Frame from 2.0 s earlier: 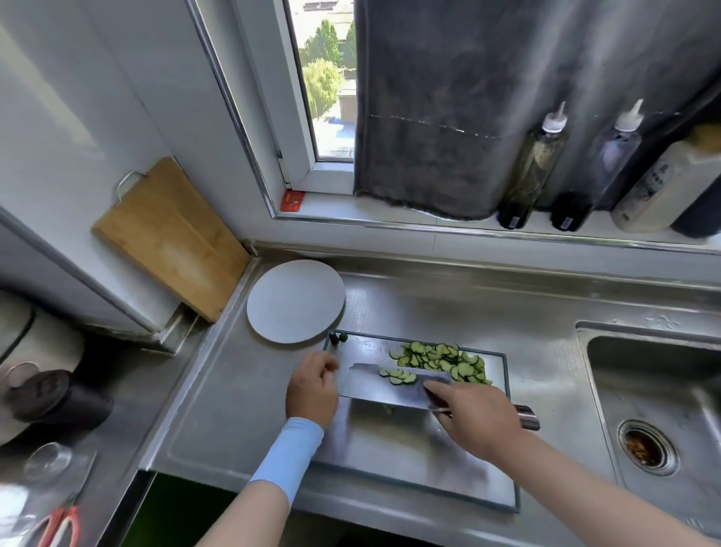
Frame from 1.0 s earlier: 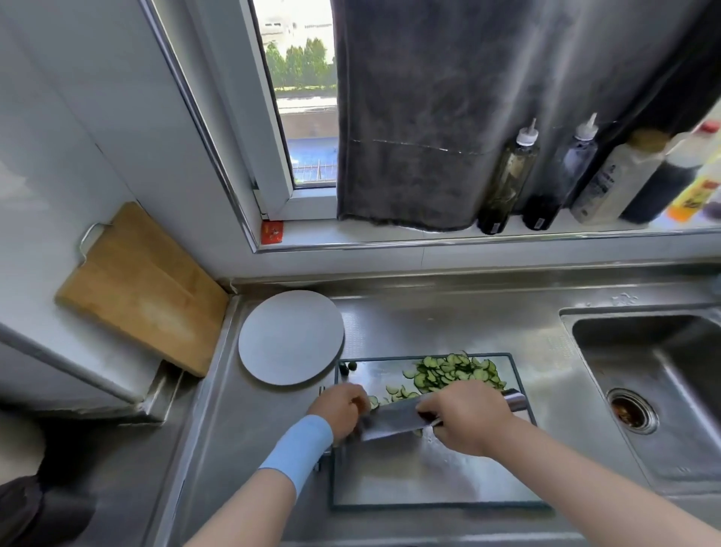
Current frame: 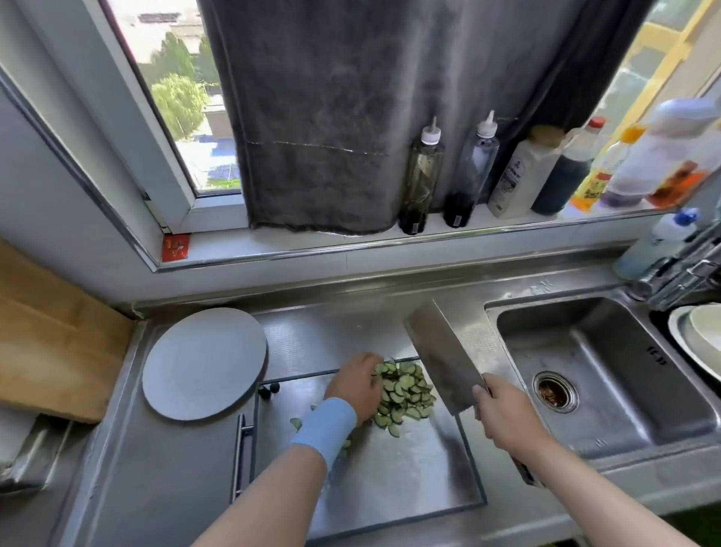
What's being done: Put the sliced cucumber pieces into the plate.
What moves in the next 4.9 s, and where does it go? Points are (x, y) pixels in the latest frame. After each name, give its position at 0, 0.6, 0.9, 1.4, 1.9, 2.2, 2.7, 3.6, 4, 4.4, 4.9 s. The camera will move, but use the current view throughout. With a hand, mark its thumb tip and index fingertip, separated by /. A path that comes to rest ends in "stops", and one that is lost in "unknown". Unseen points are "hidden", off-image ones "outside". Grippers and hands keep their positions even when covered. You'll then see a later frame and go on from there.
steel cleaver: (453, 370) (474, 388) (472, 398) (468, 407) (474, 410) (462, 422) (432, 434) (333, 378) (245, 362) (233, 360) (228, 353)
pile of thin cucumber slices: (400, 394) (386, 392) (387, 394) (381, 396) (379, 396) (382, 396) (373, 401) (294, 349) (220, 337) (206, 354) (204, 354)
left hand: (378, 376)/(382, 356) (423, 386)/(413, 354) (429, 402)/(421, 374) (428, 411)/(418, 393) (429, 414)/(427, 394) (424, 408)/(416, 378) (424, 409)/(410, 376) (320, 356)/(312, 334) (235, 338)/(235, 322) (192, 356)/(197, 338) (197, 352)/(195, 327)
right hand: (481, 390)/(478, 406) (497, 409)/(492, 421) (497, 422)/(490, 433) (493, 430)/(492, 445) (498, 434)/(496, 450) (488, 441)/(486, 456) (448, 445)/(445, 460) (356, 402)/(359, 405) (268, 375)/(263, 377) (258, 370)/(253, 374) (254, 363)/(251, 369)

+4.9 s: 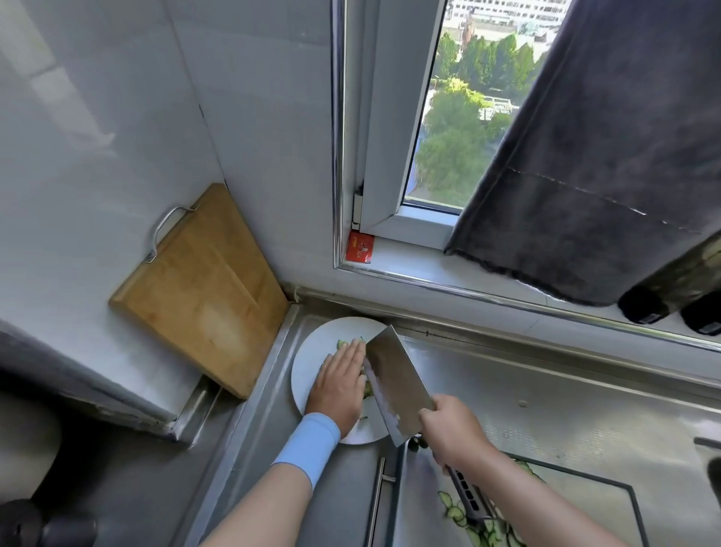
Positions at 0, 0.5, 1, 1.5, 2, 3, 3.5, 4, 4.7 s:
steel cleaver: (403, 395) (404, 393) (414, 394) (418, 395) (503, 431) outside outside outside (415, 402)
left hand: (360, 372)/(360, 341) (357, 393)/(355, 363) (363, 366)/(368, 342) (372, 400)/(369, 363) (412, 409)/(418, 388) outside/(564, 495) outside/(565, 510) outside/(563, 485) (395, 374)/(392, 347)
right hand: (432, 420)/(426, 426) (431, 415)/(429, 428) (447, 414)/(449, 428) (447, 415)/(445, 431) (537, 460)/(526, 473) outside outside outside (427, 418)/(421, 436)

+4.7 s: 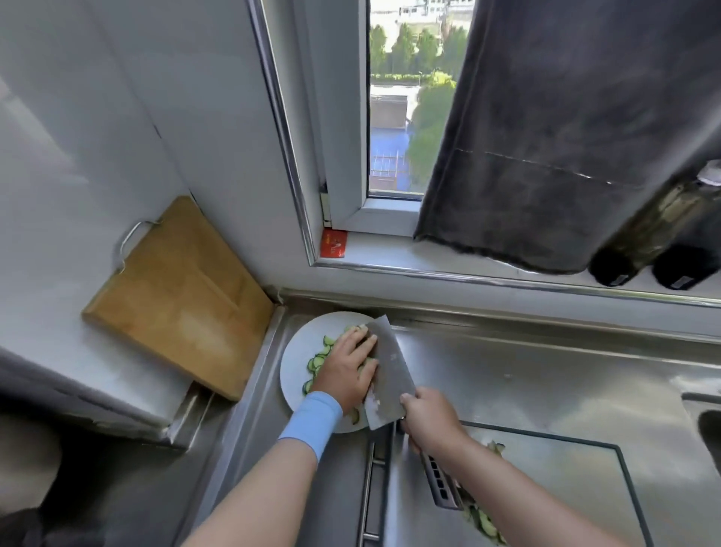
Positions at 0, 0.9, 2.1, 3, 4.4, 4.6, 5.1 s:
steel cleaver: (392, 383) (391, 370) (409, 374) (592, 514) (528, 525) (496, 480) (388, 378)
pile of thin cucumber slices: (330, 363) (350, 366) (339, 360) (353, 381) (353, 381) (353, 381) (323, 357)
left hand: (373, 360)/(371, 335) (347, 367)/(340, 334) (370, 398)/(371, 362) (521, 485)/(503, 426) (524, 479)/(491, 422) (493, 434)/(463, 382) (379, 339)/(374, 312)
right hand: (405, 398)/(400, 415) (413, 380)/(413, 396) (433, 387)/(437, 404) outside outside (511, 501)/(511, 525) (396, 387)/(393, 409)

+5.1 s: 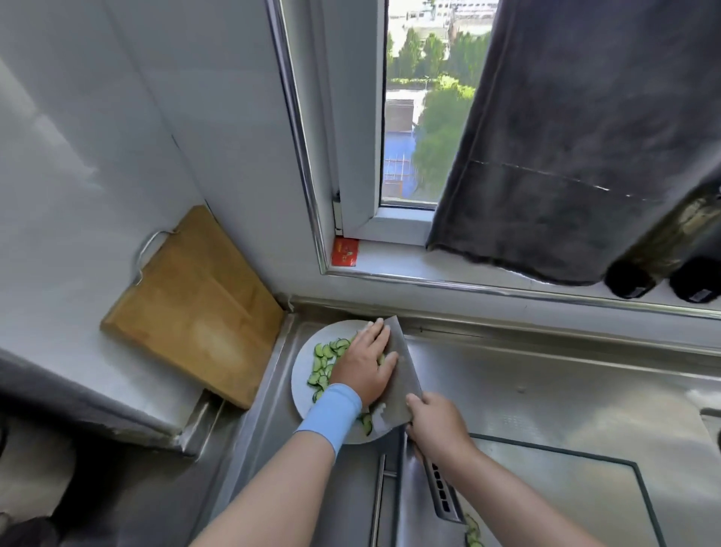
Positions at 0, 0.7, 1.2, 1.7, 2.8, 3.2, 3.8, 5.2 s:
steel cleaver: (401, 389) (399, 376) (455, 418) (551, 543) (483, 510) (408, 406) (389, 372) outside
pile of thin cucumber slices: (335, 367) (348, 375) (344, 371) (344, 371) (344, 371) (344, 371) (336, 363) (361, 389)
left hand: (391, 350)/(386, 321) (352, 376)/(354, 350) (395, 416)/(405, 407) (480, 530)/(462, 467) (474, 468)/(454, 418) (399, 382)/(386, 340) (368, 379)/(369, 348) (499, 533)/(487, 488)
right hand: (409, 398)/(405, 421) (417, 387)/(414, 410) (481, 437)/(478, 460) outside (493, 537)/outside (419, 437)/(416, 448) (407, 393)/(402, 405) outside

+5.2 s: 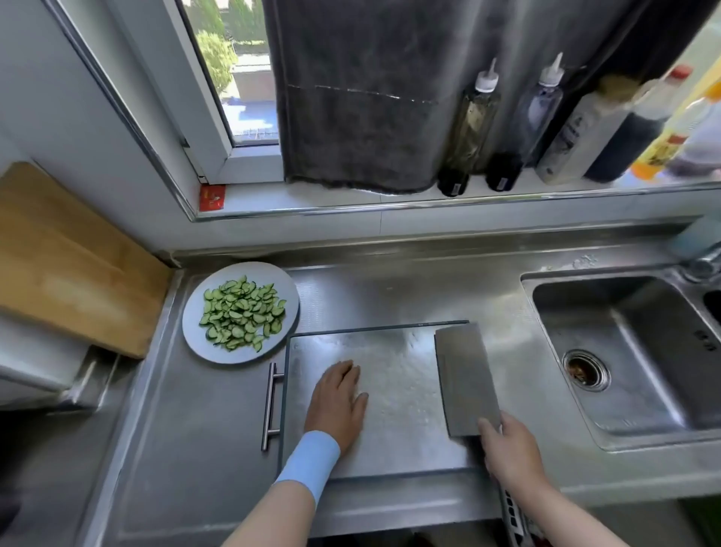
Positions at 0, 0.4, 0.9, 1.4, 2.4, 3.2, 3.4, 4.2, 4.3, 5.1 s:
steel cleaver: (470, 392) (417, 391) (359, 397) (442, 383) outside outside outside outside outside (475, 376)
left hand: (362, 391)/(355, 364) (353, 385)/(335, 355) (353, 378)/(338, 346) (438, 367)/(432, 329) outside outside outside outside outside (422, 386)/(433, 376)
right hand: (484, 422)/(481, 437) (425, 415)/(424, 420) (356, 421)/(352, 434) (455, 427)/(452, 428) outside outside outside outside outside (493, 407)/(475, 386)

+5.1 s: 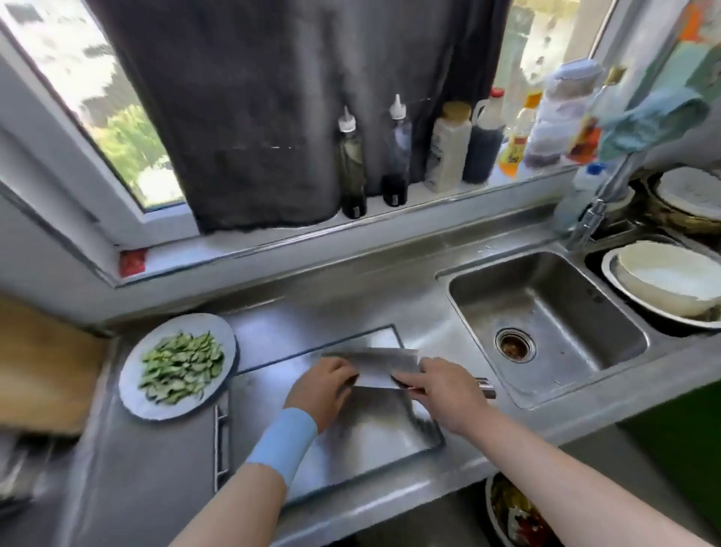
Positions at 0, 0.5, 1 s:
steel cleaver: (390, 370) (306, 401) (311, 408)
left hand: (347, 392)/(355, 379) (279, 446)/(281, 435) (286, 437)/(285, 417)
right hand: (408, 393)/(391, 378) (346, 407)/(324, 405) (360, 406)/(333, 398)

